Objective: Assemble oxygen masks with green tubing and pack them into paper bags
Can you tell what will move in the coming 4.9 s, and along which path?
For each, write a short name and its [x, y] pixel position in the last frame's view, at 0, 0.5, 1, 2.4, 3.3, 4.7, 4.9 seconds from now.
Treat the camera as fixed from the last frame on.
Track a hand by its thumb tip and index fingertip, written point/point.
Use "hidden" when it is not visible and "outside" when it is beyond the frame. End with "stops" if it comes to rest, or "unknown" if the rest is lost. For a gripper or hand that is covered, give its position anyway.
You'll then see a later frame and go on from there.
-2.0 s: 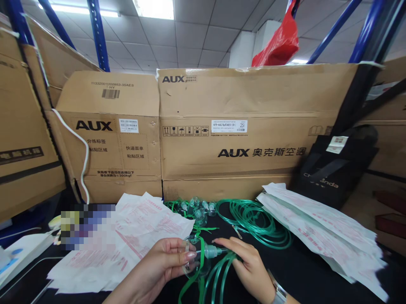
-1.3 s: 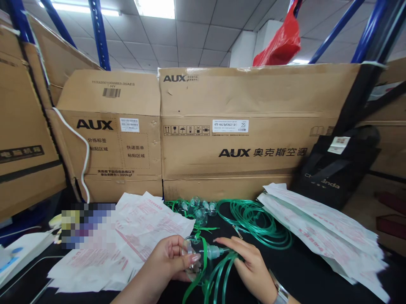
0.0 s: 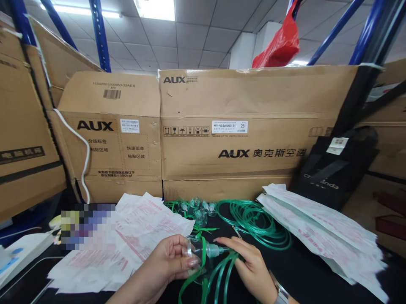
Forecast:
clear oxygen mask with green strap and tubing: [200, 256] [201, 255] [200, 255] [208, 265] [210, 255] stops
left hand: [200, 258]/[192, 252] [201, 255]/[190, 252] [197, 249]/[194, 245] [204, 261]/[198, 263] [210, 262]/[206, 257] [207, 260]/[207, 255] [207, 259]/[207, 256]
right hand: [236, 254]/[216, 242] [236, 252]/[217, 240] [231, 252]/[213, 238] [200, 242]/[204, 252] [208, 232]/[211, 241] [206, 236]/[213, 239] [206, 241]/[214, 241]

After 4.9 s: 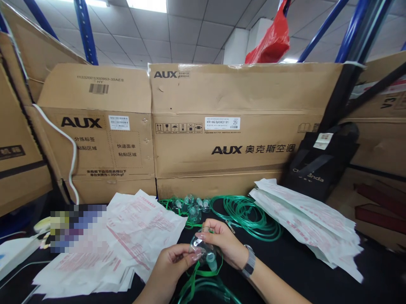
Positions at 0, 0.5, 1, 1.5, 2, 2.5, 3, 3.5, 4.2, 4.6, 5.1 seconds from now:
clear oxygen mask with green strap and tubing: [204, 251] [201, 252] [197, 255] [198, 259] [195, 259] [196, 258] [194, 252] [194, 255] [194, 256] [196, 248] [197, 253]
left hand: [200, 254]/[201, 251] [190, 242]/[194, 257] [189, 240]/[189, 257] [191, 238]/[187, 257] [190, 240]/[188, 258] [193, 238]/[190, 255] [189, 234]/[190, 246] [192, 238]/[187, 245] [193, 241]/[187, 247] [186, 234]/[192, 241] [190, 237]/[193, 248]
right hand: [199, 236]/[207, 235] [197, 241]/[204, 239] [194, 242]/[200, 246] [195, 246]/[204, 245] [194, 244]/[195, 249] [195, 244]/[197, 248] [195, 236]/[196, 245] [193, 239]/[197, 249] [193, 241]/[197, 248] [198, 231]/[201, 239] [200, 237]/[205, 243]

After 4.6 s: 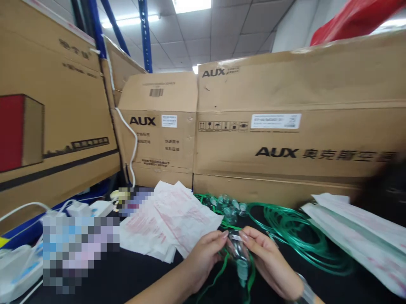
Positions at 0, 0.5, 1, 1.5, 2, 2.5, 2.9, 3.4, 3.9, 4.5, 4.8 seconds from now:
clear oxygen mask with green strap and tubing: [238, 251] [240, 257] [240, 260] [238, 264] [242, 271] [237, 267] [242, 271] [239, 265] [233, 251] [237, 258] [237, 259]
left hand: [228, 234]/[233, 243] [233, 238]/[235, 250] [233, 237]/[230, 252] [233, 241]/[230, 256] [237, 244]/[231, 259] [234, 243]/[231, 260] [235, 245]/[236, 263] [233, 239]/[230, 257] [225, 233]/[224, 245] [234, 240]/[227, 253] [235, 244]/[230, 254]
right hand: [242, 235]/[243, 244] [244, 241]/[248, 250] [241, 243]/[247, 251] [236, 251]/[239, 257] [240, 257]/[246, 262] [239, 248]/[238, 257] [239, 248]/[239, 259] [233, 245]/[235, 255] [243, 232]/[239, 245] [238, 239]/[242, 252] [240, 236]/[242, 252]

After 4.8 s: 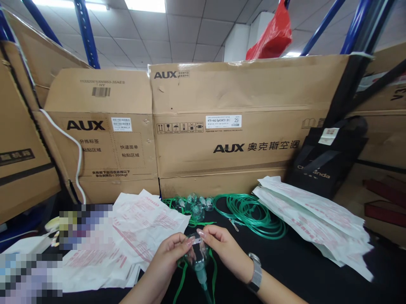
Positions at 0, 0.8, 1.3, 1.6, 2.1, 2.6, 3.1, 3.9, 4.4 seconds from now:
clear oxygen mask with green strap and tubing: [199, 254] [202, 246] [199, 246] [199, 246] [199, 253] [200, 256] [207, 269] [208, 276] [202, 271]
left hand: [196, 240]/[192, 252] [202, 247]/[202, 243] [198, 244]/[194, 242] [199, 245]/[197, 246] [193, 239]/[193, 252] [193, 239]/[192, 255] [200, 247]/[198, 265] [200, 251]/[199, 267] [197, 246]/[194, 261]
right hand: [200, 231]/[204, 245] [202, 227]/[206, 239] [202, 232]/[209, 238] [202, 233]/[209, 239] [200, 238]/[202, 244] [199, 244]/[200, 246] [202, 260]/[205, 255] [202, 267]/[206, 260] [199, 262]/[201, 258]

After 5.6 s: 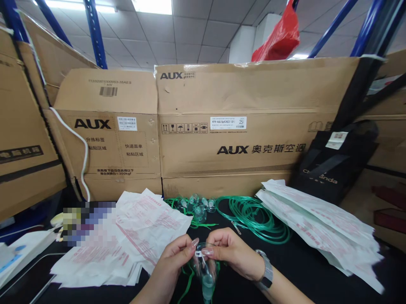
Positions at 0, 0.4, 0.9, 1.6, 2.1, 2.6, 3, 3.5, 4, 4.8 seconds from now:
clear oxygen mask with green strap and tubing: [204, 264] [207, 260] [201, 254] [204, 260] [209, 279] [206, 275] [195, 252] [198, 256] [199, 269] [199, 249]
left hand: [197, 240]/[191, 257] [199, 241]/[196, 255] [196, 239]/[194, 249] [204, 254]/[201, 264] [205, 272]/[211, 279] [203, 259]/[210, 270] [194, 244]/[197, 244] [197, 252]/[199, 253] [202, 255]/[194, 244] [200, 243]/[193, 252]
right hand: [206, 251]/[209, 257] [204, 244]/[207, 252] [206, 232]/[204, 247] [201, 237]/[206, 253] [198, 255]/[208, 267] [197, 244]/[202, 258] [209, 222]/[206, 225] [201, 231]/[194, 234] [197, 244]/[202, 253] [202, 232]/[209, 243]

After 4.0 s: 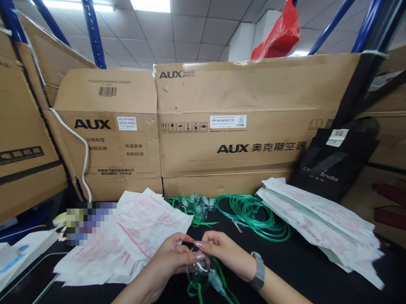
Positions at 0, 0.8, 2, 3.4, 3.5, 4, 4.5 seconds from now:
clear oxygen mask with green strap and tubing: [200, 267] [200, 247] [201, 252] [207, 239] [207, 239] [202, 261] [203, 258]
left hand: [203, 253]/[195, 243] [201, 242]/[194, 251] [198, 240]/[196, 250] [174, 204]/[170, 190] [193, 231]/[189, 214] [200, 243]/[198, 257] [201, 240]/[198, 257]
right hand: [198, 243]/[203, 251] [203, 231]/[210, 241] [202, 233]/[209, 243] [213, 222]/[215, 233] [213, 224]/[216, 234] [203, 240]/[209, 250] [203, 239]/[210, 248]

